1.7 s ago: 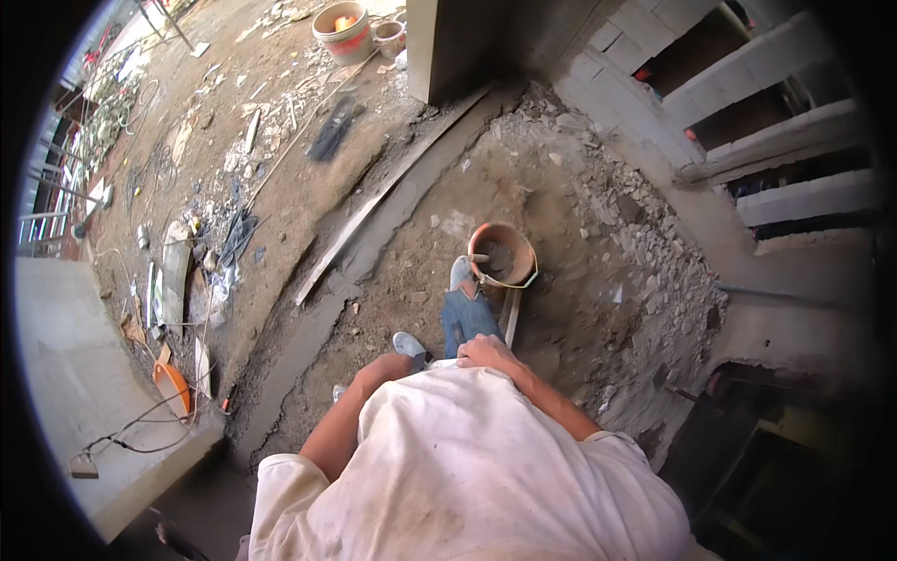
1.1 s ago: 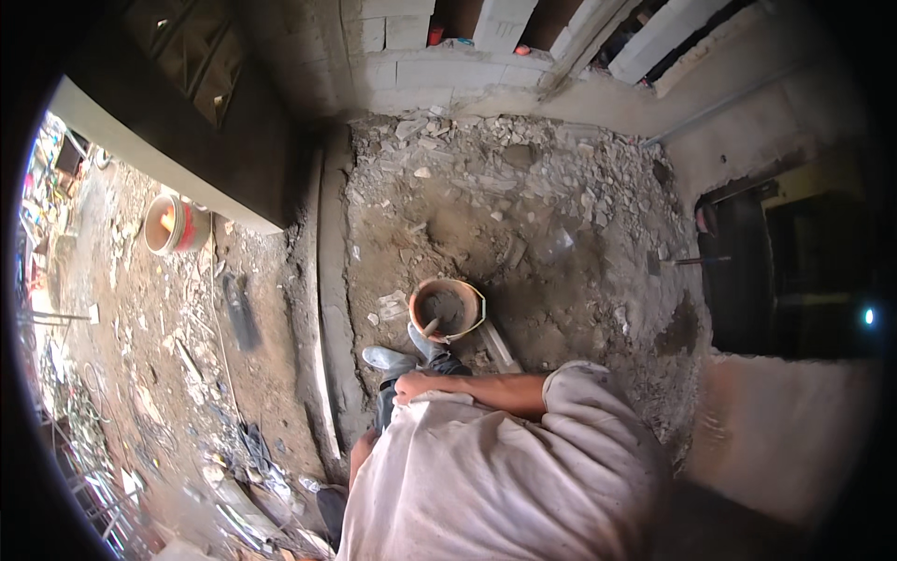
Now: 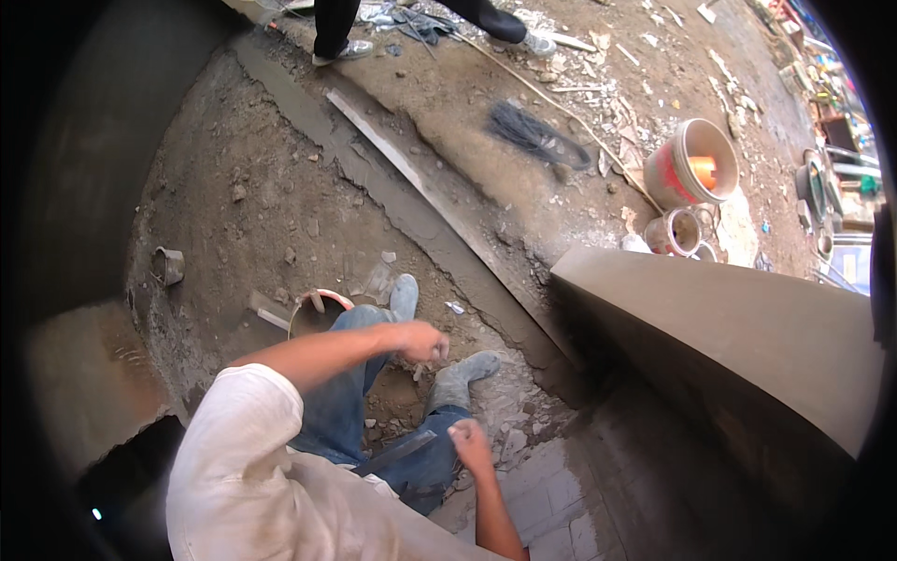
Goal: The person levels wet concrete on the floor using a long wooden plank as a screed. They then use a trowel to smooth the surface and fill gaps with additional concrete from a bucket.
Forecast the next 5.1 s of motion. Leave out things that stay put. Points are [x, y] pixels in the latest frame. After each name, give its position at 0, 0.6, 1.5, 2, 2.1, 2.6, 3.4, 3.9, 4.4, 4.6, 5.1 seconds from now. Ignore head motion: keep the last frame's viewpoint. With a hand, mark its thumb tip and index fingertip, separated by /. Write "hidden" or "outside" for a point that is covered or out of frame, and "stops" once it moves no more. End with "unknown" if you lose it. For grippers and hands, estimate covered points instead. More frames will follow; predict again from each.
long wooden screed plank: [451, 220] [448, 214] [439, 249] [476, 280] [496, 299] [502, 288] [485, 282] [481, 289] [486, 281] [485, 298] [489, 285]
left hand: [433, 358]/[438, 355] [451, 225]/[463, 209] [442, 254]/[451, 241] [437, 260]/[454, 247] [433, 254]/[449, 245] [430, 238]/[442, 228] [408, 218]/[419, 208] [419, 230]/[432, 223] [400, 208]/[416, 202] [411, 229]/[427, 223] [402, 214]/[418, 208]
right hand: [451, 430]/[457, 428] [533, 321]/[545, 303] [534, 355]/[543, 337] [526, 351]/[534, 338] [528, 350]/[537, 337] [527, 336]/[535, 329] [530, 344]/[541, 333] [534, 358]/[544, 349] [525, 342]/[535, 335] [528, 360]/[539, 352] [527, 344]/[536, 337]

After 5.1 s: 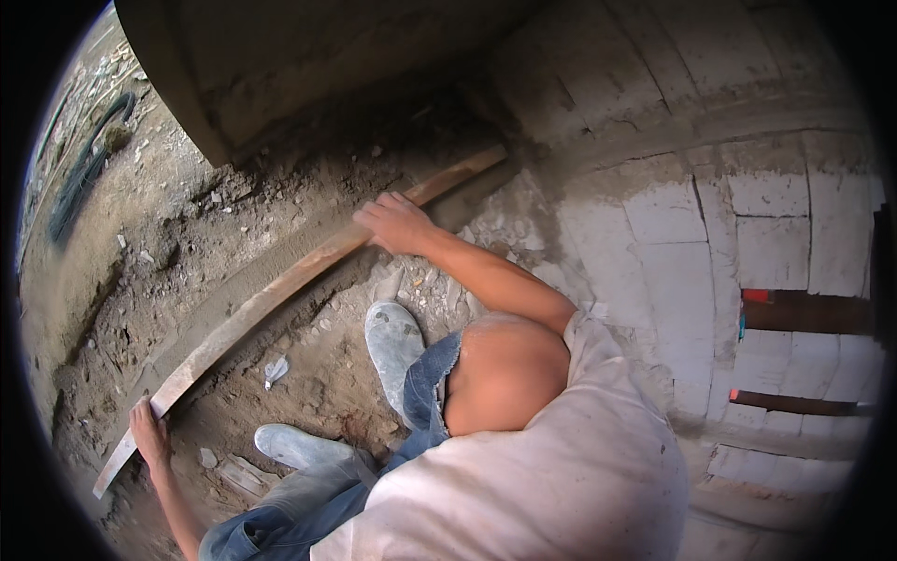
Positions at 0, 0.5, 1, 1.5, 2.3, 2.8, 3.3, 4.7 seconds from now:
long wooden screed plank: [273, 295] [267, 295] [249, 304] [229, 323] [217, 340] [187, 363] [246, 335] [267, 325]
left hand: [158, 422]/[147, 397] [159, 430]/[146, 404] [153, 420]/[141, 398] [155, 417]/[142, 397] [153, 413]/[147, 404] [153, 415]/[144, 402] [184, 395]/[170, 376] [230, 314]/[227, 300]
right hand: [374, 241]/[363, 221] [364, 240]/[353, 221] [363, 239]/[348, 215] [367, 238]/[347, 215] [369, 239]/[348, 218] [356, 238]/[332, 218] [402, 241]/[381, 215] [367, 266]/[349, 235]

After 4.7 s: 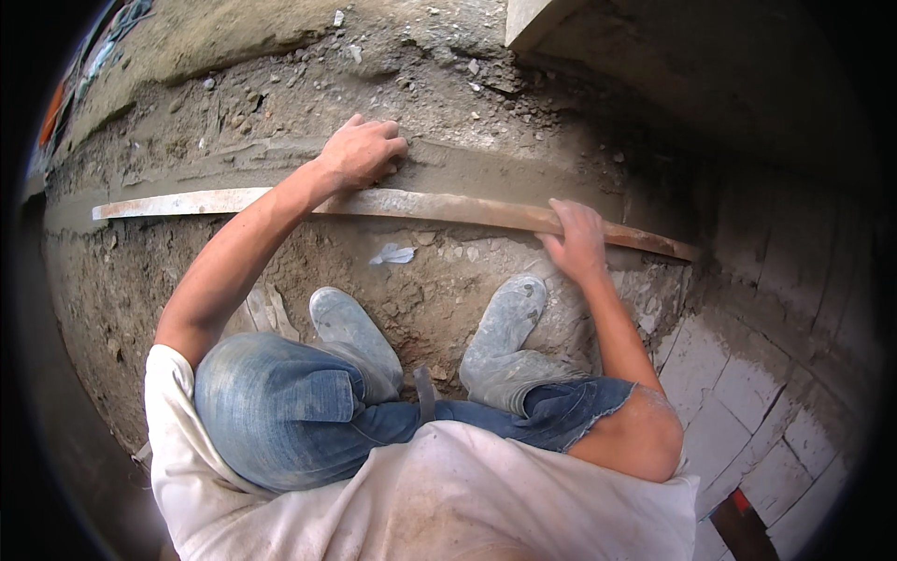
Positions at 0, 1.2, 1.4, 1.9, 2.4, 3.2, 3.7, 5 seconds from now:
long wooden screed plank: [413, 205] [310, 178] [323, 182] [309, 187] [449, 197] [406, 177] [385, 193] [376, 187]
left hand: [390, 168]/[398, 153] [211, 196]/[216, 174] [208, 201]/[210, 180] [196, 199]/[198, 183] [223, 204]/[226, 173] [206, 199]/[210, 169] [239, 203]/[235, 175] [228, 192]/[232, 166]
right hand: [545, 237]/[555, 201] [564, 225]/[563, 188] [561, 223]/[558, 186] [546, 219]/[543, 182] [583, 231]/[590, 202] [567, 215]/[570, 181] [591, 235]/[593, 201] [589, 231]/[591, 198]

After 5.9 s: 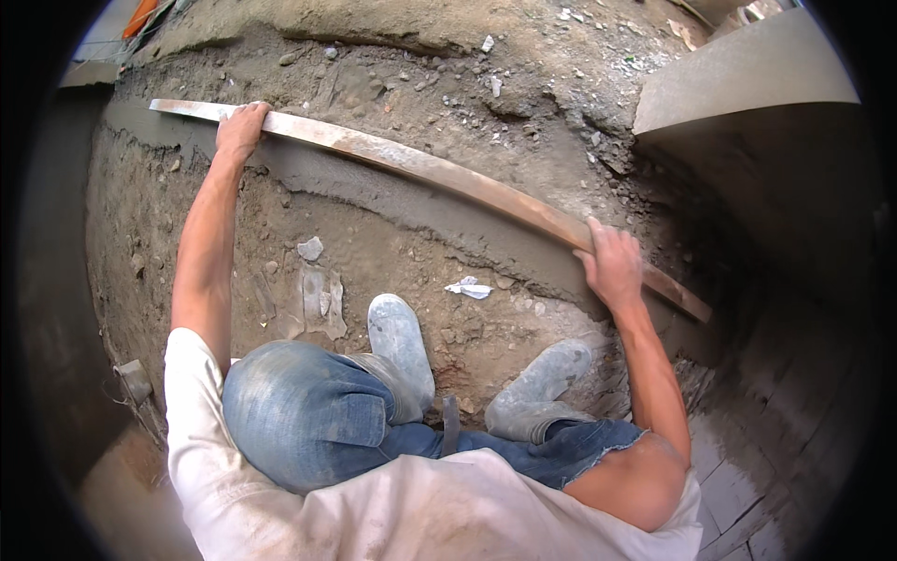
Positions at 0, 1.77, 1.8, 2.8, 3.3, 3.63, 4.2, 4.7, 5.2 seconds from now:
long wooden screed plank: [428, 168] [524, 221] [527, 220] [520, 216] [520, 254] [473, 202] [494, 262] [478, 219] [487, 202]
left hand: [256, 131]/[266, 111] [287, 148]/[302, 130] [288, 149]/[303, 130] [276, 160]/[288, 134] [324, 186]/[341, 163] [285, 160]/[298, 139] [331, 208]/[337, 185] [314, 181]/[319, 152] [308, 162]/[316, 134]
right hand: [588, 257]/[598, 223] [630, 290]/[642, 267] [630, 289]/[642, 268] [612, 276]/[626, 255] [635, 329]/[647, 305] [613, 276]/[627, 250] [642, 333]/[652, 311] [623, 299]/[636, 274] [632, 283]/[644, 260]

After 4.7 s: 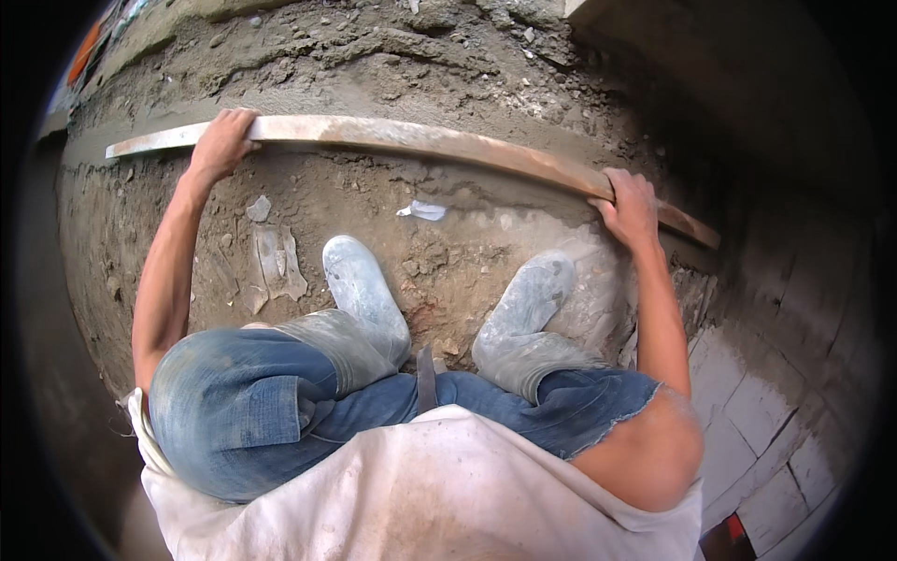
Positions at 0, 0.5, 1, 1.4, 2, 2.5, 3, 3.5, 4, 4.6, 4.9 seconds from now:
long wooden screed plank: [421, 139] [425, 117] [419, 177] [323, 108] [341, 126] [338, 111] [337, 120] [444, 140] [420, 152] [406, 145] [370, 124]
left hand: [255, 144]/[256, 116] [245, 125]/[249, 97] [288, 169]/[292, 145] [251, 121]/[252, 98] [275, 143]/[257, 111] [260, 132]/[250, 105] [269, 138]/[253, 106] [253, 133]/[250, 101] [282, 150]/[268, 118] [287, 153]/[272, 119] [249, 141]/[235, 112]
right hand: [599, 203]/[607, 174] [605, 184]/[613, 157] [633, 247]/[638, 219] [599, 187]/[600, 154] [599, 209]/[603, 180] [596, 189]/[601, 160] [584, 195]/[591, 163] [574, 196]/[592, 175] [605, 214]/[617, 191] [612, 216]/[618, 191] [573, 186]/[580, 159]

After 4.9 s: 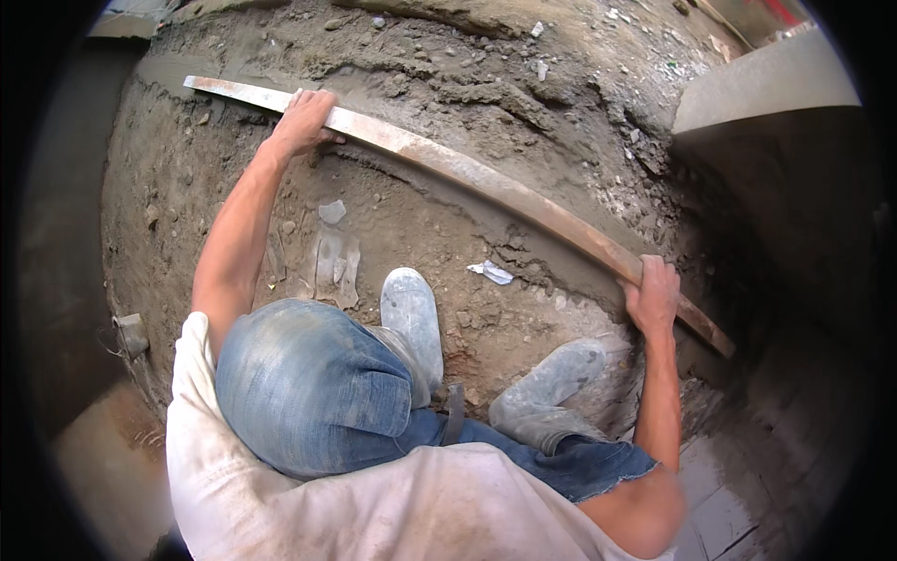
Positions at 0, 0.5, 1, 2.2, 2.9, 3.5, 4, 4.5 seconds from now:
long wooden screed plank: [469, 173] [462, 167] [467, 182] [480, 192] [489, 183] [501, 194] [518, 221] [494, 212]
left hand: [342, 140]/[336, 106] [335, 132]/[327, 96] [370, 152]/[368, 119] [387, 160]/[398, 136] [354, 140]/[360, 112] [363, 137]/[372, 112] [379, 160]/[398, 135] [366, 159]/[377, 133]
right hand: [630, 285]/[644, 263] [620, 282]/[633, 258] [652, 313]/[661, 288] [663, 334]/[674, 310] [644, 306]/[654, 281] [648, 314]/[661, 291] [661, 334]/[675, 313] [655, 331]/[666, 305]

